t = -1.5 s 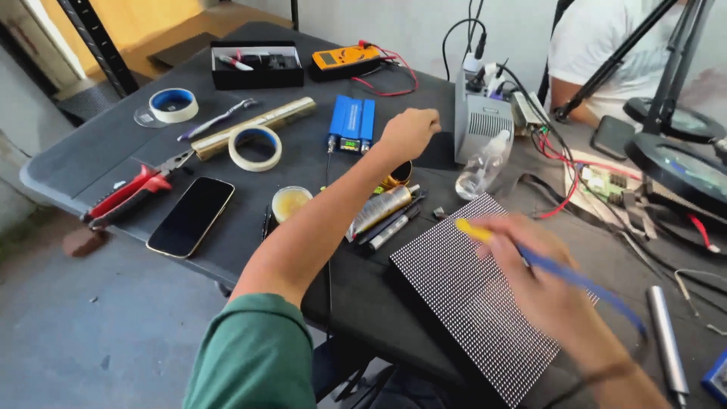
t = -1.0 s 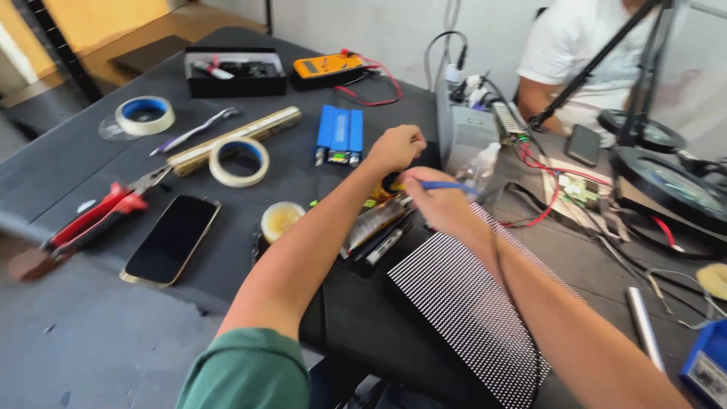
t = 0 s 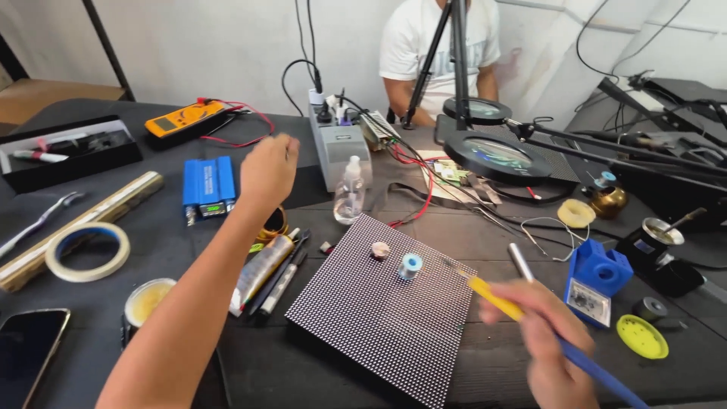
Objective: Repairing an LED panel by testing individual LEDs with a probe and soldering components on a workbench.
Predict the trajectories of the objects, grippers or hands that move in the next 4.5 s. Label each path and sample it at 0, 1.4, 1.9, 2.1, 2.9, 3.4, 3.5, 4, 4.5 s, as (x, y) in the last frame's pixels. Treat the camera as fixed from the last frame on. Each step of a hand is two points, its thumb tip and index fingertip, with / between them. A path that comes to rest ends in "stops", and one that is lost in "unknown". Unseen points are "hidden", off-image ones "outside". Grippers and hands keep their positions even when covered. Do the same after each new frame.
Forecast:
soldering iron with blue and yellow handle: (498, 300) (539, 354) (505, 392) (500, 393) outside (498, 359) (496, 365) (489, 393) (492, 368)
curved metal tweezers: hidden (455, 279) (450, 291) (454, 288) (454, 293) stops
left hand: (294, 141)/(287, 159) (470, 284)/(473, 284) (467, 297)/(471, 293) (469, 293)/(466, 287) (469, 300)/(463, 294) stops
right hand: (529, 319)/(491, 294) (545, 372)/(531, 368) (509, 401)/(492, 402) (503, 407)/outside outside (507, 365)/(498, 383) (505, 373)/(497, 389) outside/(486, 407) (496, 374)/(490, 386)

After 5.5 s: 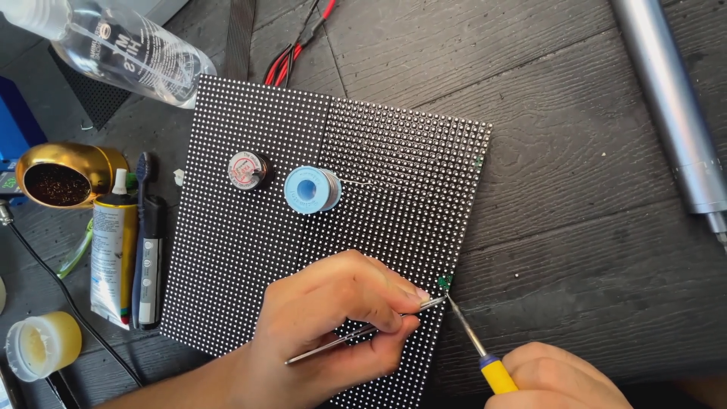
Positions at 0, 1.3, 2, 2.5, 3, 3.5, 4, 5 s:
soldering iron with blue and yellow handle: (499, 378) (499, 380) (500, 381) (497, 376) (500, 379) (517, 387) (552, 375) (562, 296)
curved metal tweezers: (366, 331) (368, 332) (367, 332) (368, 332) (368, 331) (368, 334) (363, 340) (470, 329)
left hand: (418, 328)/(389, 333) (418, 330)/(388, 337) (416, 328)/(385, 335) (417, 327)/(387, 334) (417, 328)/(385, 333) (417, 330)/(385, 337) (412, 327)/(411, 321) (477, 362)/(473, 349)
right hand: outside outside outside outside outside outside outside (560, 330)/(499, 311)

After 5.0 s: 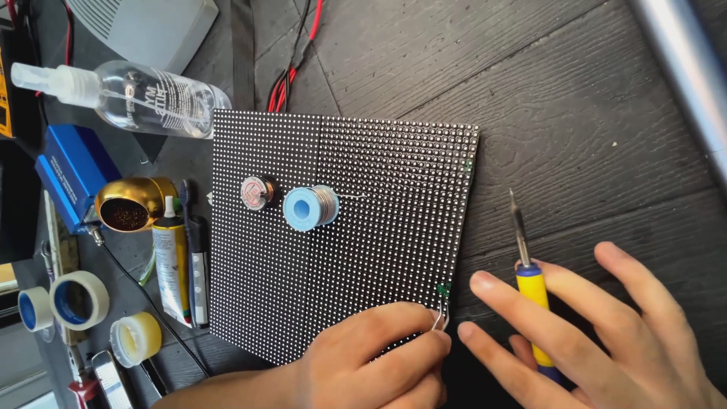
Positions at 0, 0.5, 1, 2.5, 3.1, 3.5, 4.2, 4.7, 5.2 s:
soldering iron with blue and yellow handle: (533, 293) (535, 288) (540, 285) (544, 286) stops
left hand: (439, 360)/(438, 347) (449, 359)/(447, 336) (449, 366)/(448, 336) (450, 375)/(448, 339) (451, 378)/(450, 344) (451, 376)/(451, 340) (453, 382)/(450, 343) stops
right hand: (533, 329)/(463, 309) (541, 318)/(465, 299) (545, 320)/(471, 297) (540, 311)/(471, 301) (542, 312)/(472, 303) (540, 310)/(473, 302) (541, 318)/(474, 305) (540, 325)/(475, 305) (542, 327)/(475, 304)

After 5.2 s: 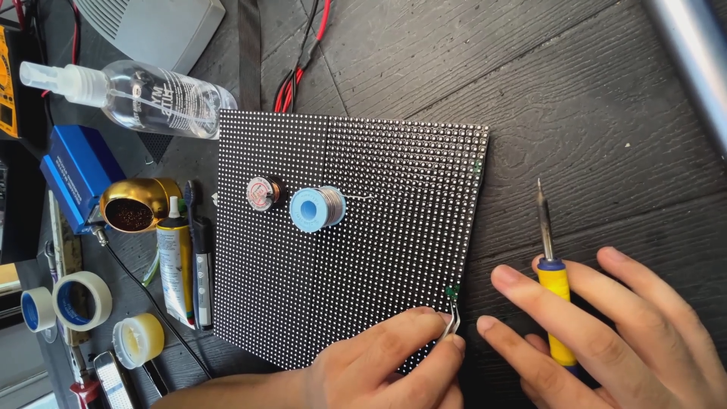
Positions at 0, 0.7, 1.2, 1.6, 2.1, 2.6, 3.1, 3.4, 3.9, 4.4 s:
soldering iron with blue and yellow handle: (554, 287) (555, 288) (555, 287) (555, 289) (554, 287) (565, 288) (593, 311) (600, 306) (610, 295) (613, 295)
curved metal tweezers: (449, 329) (450, 331) (449, 331) (447, 333) (446, 333) (349, 351) (367, 298) (362, 360) (378, 371) (380, 378)
left hand: (457, 386)/(454, 344) (458, 388)/(452, 346) (460, 387)/(453, 346) (455, 375)/(453, 346) (455, 370)/(452, 342) (407, 341)/(385, 340) (414, 319)/(417, 308) (408, 341)/(417, 354) (426, 367)/(430, 356) (429, 360)/(438, 356)
right hand: (549, 328)/(481, 304) (537, 320)/(479, 305) (541, 325)/(481, 305) (542, 332)/(482, 309) (530, 362)/(484, 305) (530, 377)/(490, 315) (549, 407)/(500, 345) (554, 387)/(506, 343) (556, 363)/(523, 341) (558, 375)/(525, 341)

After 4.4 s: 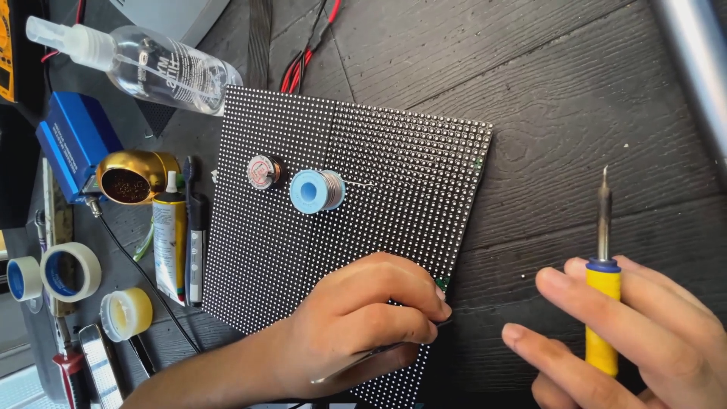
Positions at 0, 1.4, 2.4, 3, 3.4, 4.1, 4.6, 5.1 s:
soldering iron with blue and yellow handle: (603, 290) (606, 284) (598, 296) (591, 289) (582, 287) (594, 284) stops
curved metal tweezers: (373, 353) (366, 383) (358, 371) (346, 372) (346, 324) (357, 338) (360, 345) (361, 351)
left hand: (422, 338)/(432, 335) (408, 379)/(421, 383) (394, 359)/(409, 380) (387, 369)/(398, 378) (393, 326)/(387, 335) (401, 339)/(406, 335) (401, 346)/(413, 336) (402, 350)/(417, 341)
right hand: (544, 365)/(515, 331) (557, 339)/(510, 333) (542, 357)/(499, 338) (538, 347)/(498, 335) (530, 348)/(489, 326) (549, 331)/(508, 324) (551, 333)/(509, 324) (553, 336)/(510, 326)

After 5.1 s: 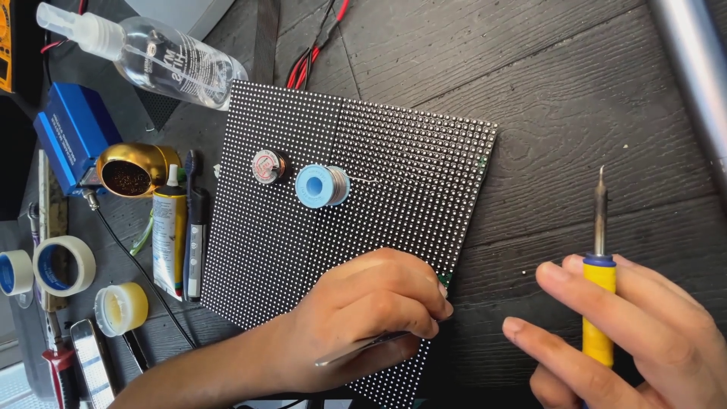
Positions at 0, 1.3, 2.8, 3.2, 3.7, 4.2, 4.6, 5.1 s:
right hand: (559, 332)/(517, 322) (542, 342)/(516, 322) (560, 330)/(515, 322) (554, 337)/(515, 322) (547, 344)/(517, 324) (554, 337)/(519, 324) (556, 333)/(517, 320) (559, 332)/(517, 322)

